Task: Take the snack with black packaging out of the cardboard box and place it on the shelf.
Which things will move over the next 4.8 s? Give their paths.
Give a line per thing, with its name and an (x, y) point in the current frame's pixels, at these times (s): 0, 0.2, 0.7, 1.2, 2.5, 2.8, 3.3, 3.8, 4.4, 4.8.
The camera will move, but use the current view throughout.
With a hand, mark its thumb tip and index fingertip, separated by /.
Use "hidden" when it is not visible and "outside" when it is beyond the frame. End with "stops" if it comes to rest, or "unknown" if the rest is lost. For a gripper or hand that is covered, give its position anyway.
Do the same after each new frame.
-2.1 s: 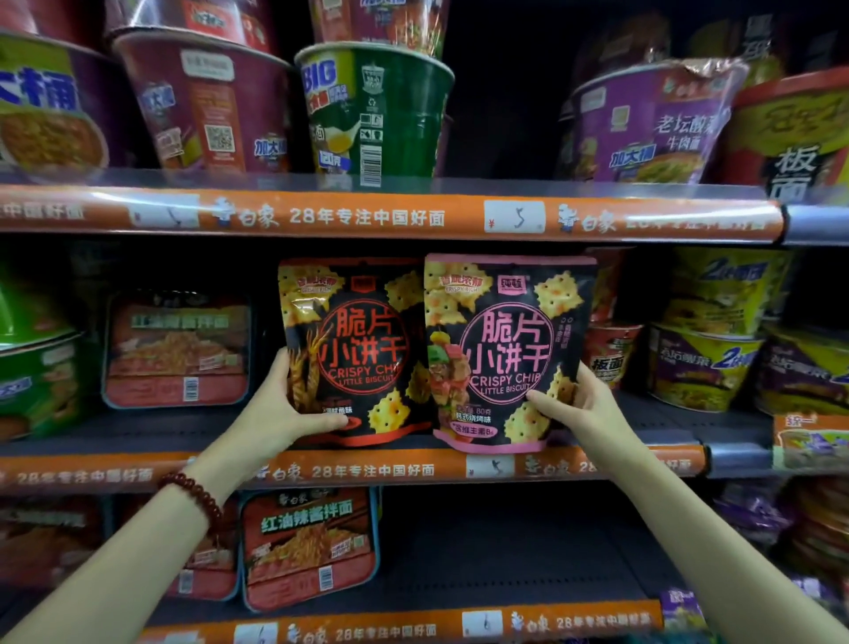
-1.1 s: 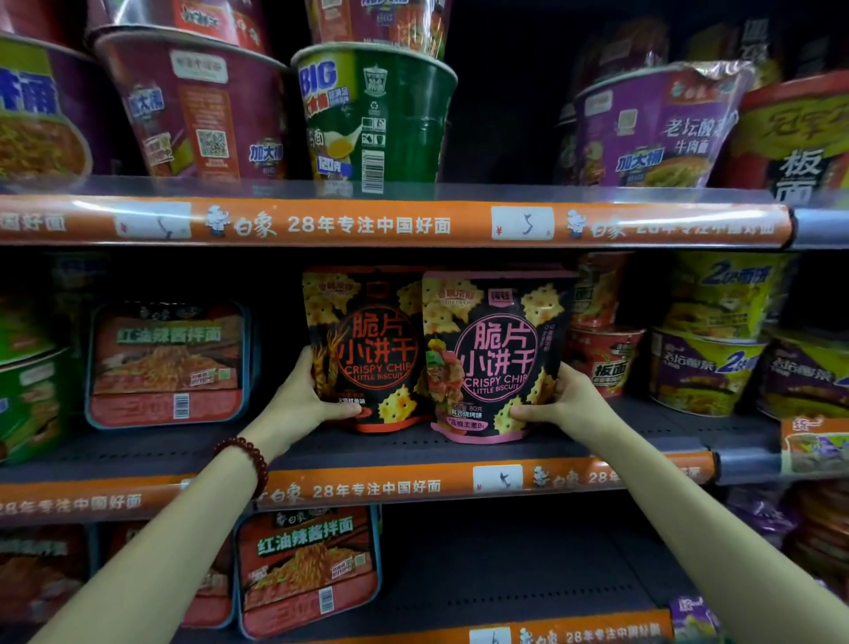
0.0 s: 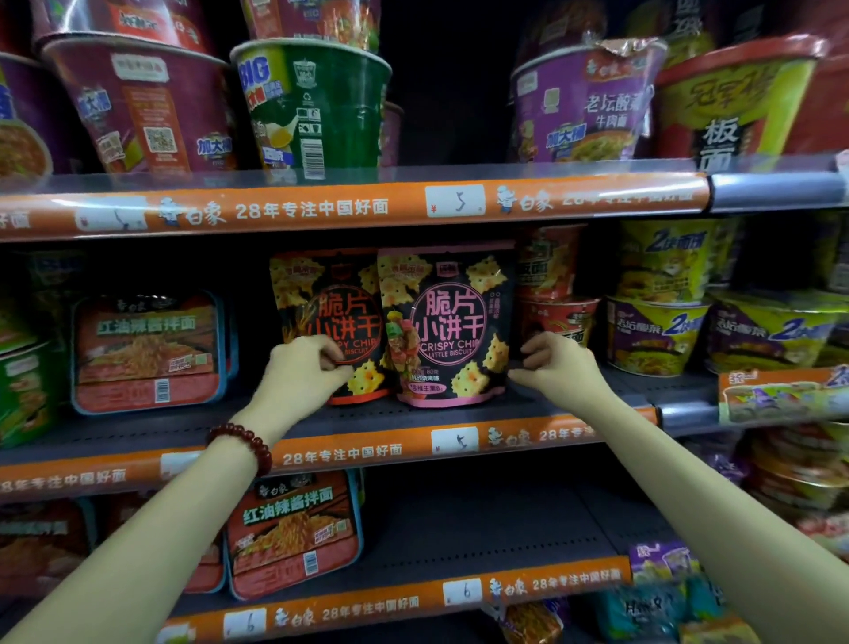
left hand: (354, 363)/(346, 357) (467, 380)/(463, 379) (820, 501)/(797, 495) outside outside outside outside outside outside outside
right hand: (506, 369)/(523, 348) (552, 387)/(558, 375) outside outside outside outside outside outside outside outside

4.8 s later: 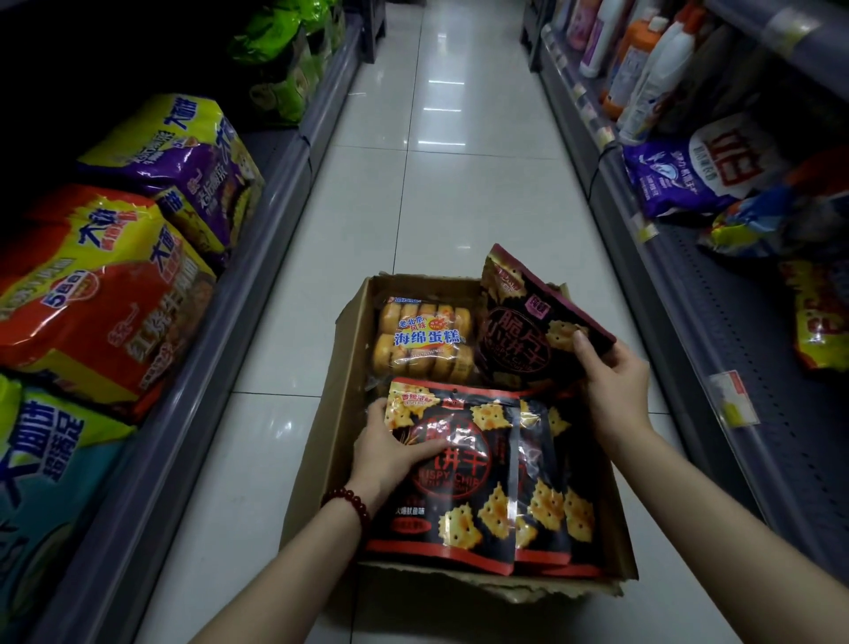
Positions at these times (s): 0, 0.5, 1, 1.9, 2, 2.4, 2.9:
black and red biscuit pouch: (447, 471) (414, 395) (408, 391) hidden hidden hidden hidden
black and pink biscuit pouch: (533, 325) (570, 334) (535, 390) hidden hidden hidden hidden
left hand: (450, 441)/(401, 400) (409, 386)/(358, 343) (403, 379)/(362, 348) unknown
right hand: (576, 333)/(566, 329) (642, 287)/(626, 294) (517, 427)/(544, 389) unknown

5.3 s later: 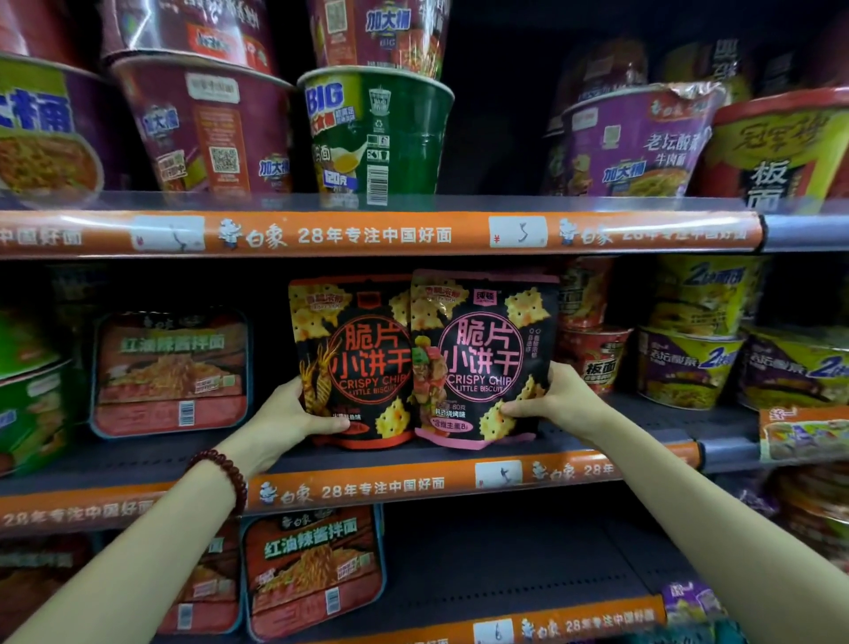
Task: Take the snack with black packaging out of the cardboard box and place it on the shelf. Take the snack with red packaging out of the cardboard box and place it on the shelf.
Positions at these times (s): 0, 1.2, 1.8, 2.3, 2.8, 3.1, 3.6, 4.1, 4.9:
black and red biscuit pouch: (356, 361) (360, 359) (341, 351) (341, 351) hidden hidden hidden hidden hidden
left hand: (354, 426)/(344, 382) (346, 423)/(330, 385) (405, 418)/(400, 421) (782, 577)/(770, 570) outside outside outside outside outside
right hand: (502, 414)/(501, 378) (515, 421)/(522, 379) (577, 446)/(579, 433) outside outside outside outside outside outside

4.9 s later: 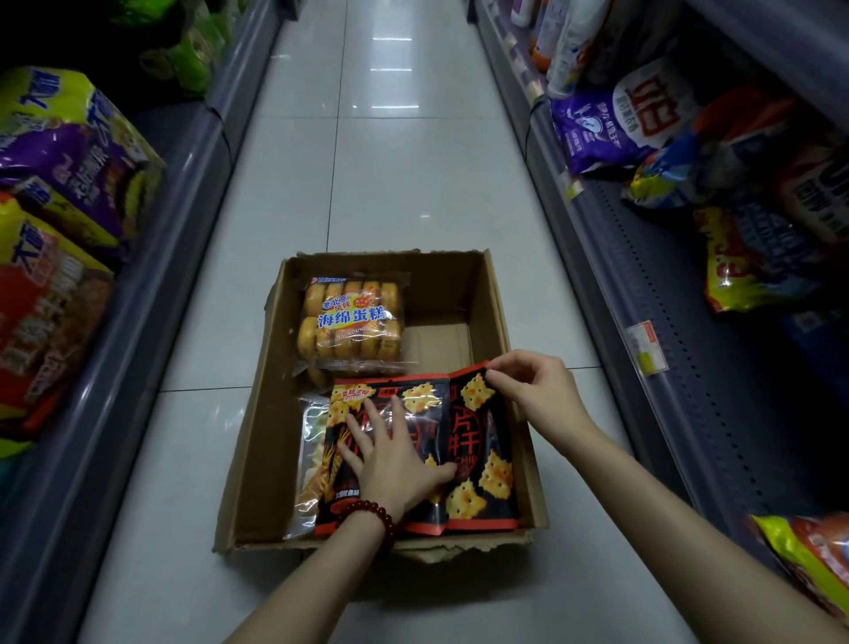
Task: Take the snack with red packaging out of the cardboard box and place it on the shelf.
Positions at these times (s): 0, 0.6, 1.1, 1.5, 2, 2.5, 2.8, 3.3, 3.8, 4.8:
black and red biscuit pouch: (389, 454) (339, 448) (325, 451) (325, 454) (328, 459) (315, 454) (301, 490) (232, 392) hidden hidden
black and red biscuit pouch: (480, 447) (462, 455) (462, 455) (461, 455) (450, 455) (441, 452) (448, 437) (459, 360) hidden hidden
left hand: (460, 462)/(391, 391) (413, 445)/(346, 380) (407, 445)/(342, 386) (405, 446)/(341, 388) (406, 448)/(345, 393) (388, 447)/(339, 399) (340, 423)/(341, 392) (306, 372)/(321, 366) unknown
right hand: (489, 369)/(485, 370) (435, 351)/(450, 316) (434, 333)/(456, 313) (440, 393)/(458, 384) (421, 402)/(426, 383) (421, 430)/(437, 397) (444, 412)/(454, 389) (473, 346)/(477, 326) unknown

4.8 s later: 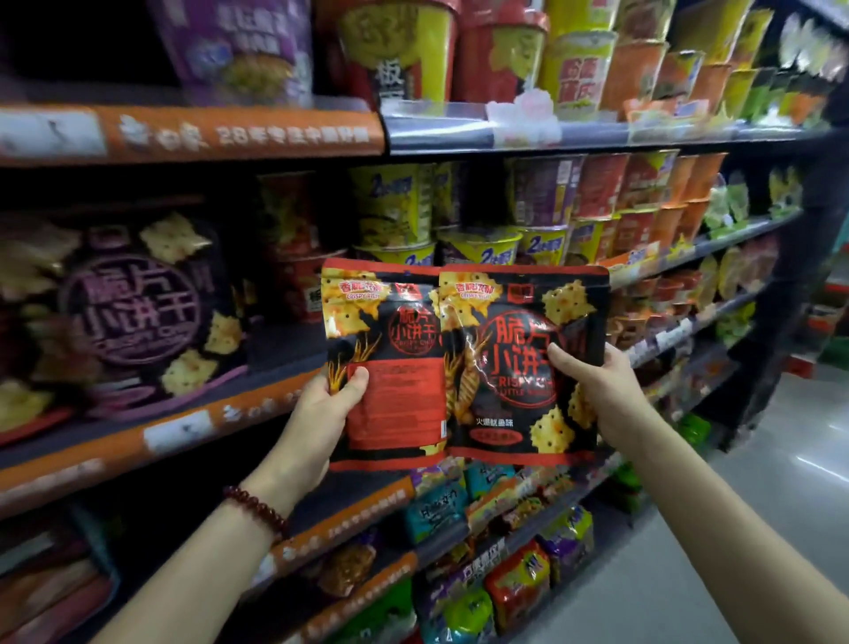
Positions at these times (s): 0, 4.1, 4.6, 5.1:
black and red biscuit pouch: (386, 367) hidden hidden outside
black and red biscuit pouch: (521, 364) outside stops
right hand: (546, 347)/(545, 343) (169, 347)/(176, 329) (177, 393)/(230, 340) (190, 394)/(234, 341)

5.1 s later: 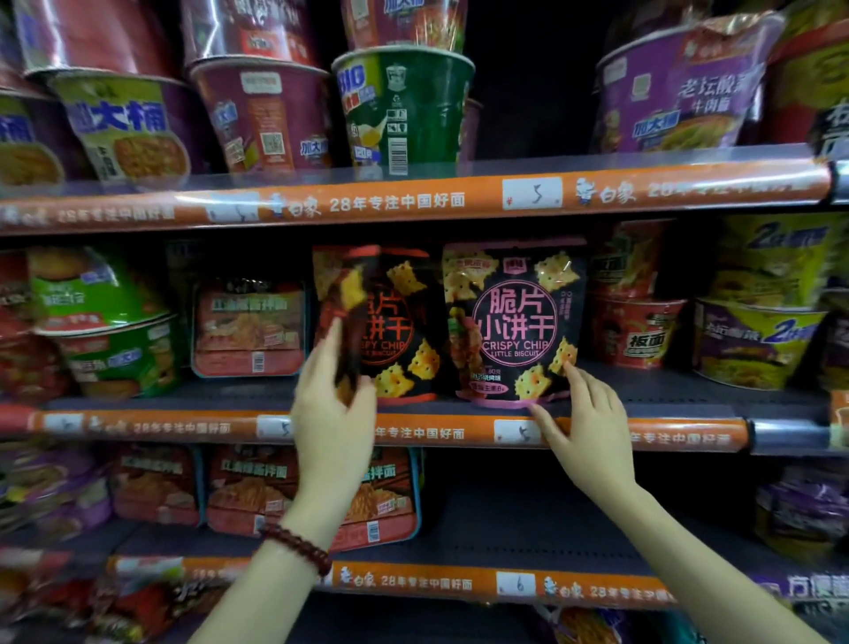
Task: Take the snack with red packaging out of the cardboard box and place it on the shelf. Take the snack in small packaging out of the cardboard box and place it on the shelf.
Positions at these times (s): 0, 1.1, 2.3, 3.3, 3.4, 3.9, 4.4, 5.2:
black and red biscuit pouch: (348, 332) (349, 331) (374, 321) (381, 323) (382, 323) (381, 323) hidden hidden
left hand: (362, 371)/(334, 318) (359, 380)/(340, 352) (372, 362)/(360, 338) (356, 377)/(352, 356) (344, 372)/(332, 349) (496, 410)/(491, 398) outside outside
right hand: (532, 404)/(569, 368) (534, 401)/(566, 365) (532, 402)/(563, 363) (534, 404)/(563, 363) (535, 406)/(562, 363) (614, 424)/(620, 408) outside outside

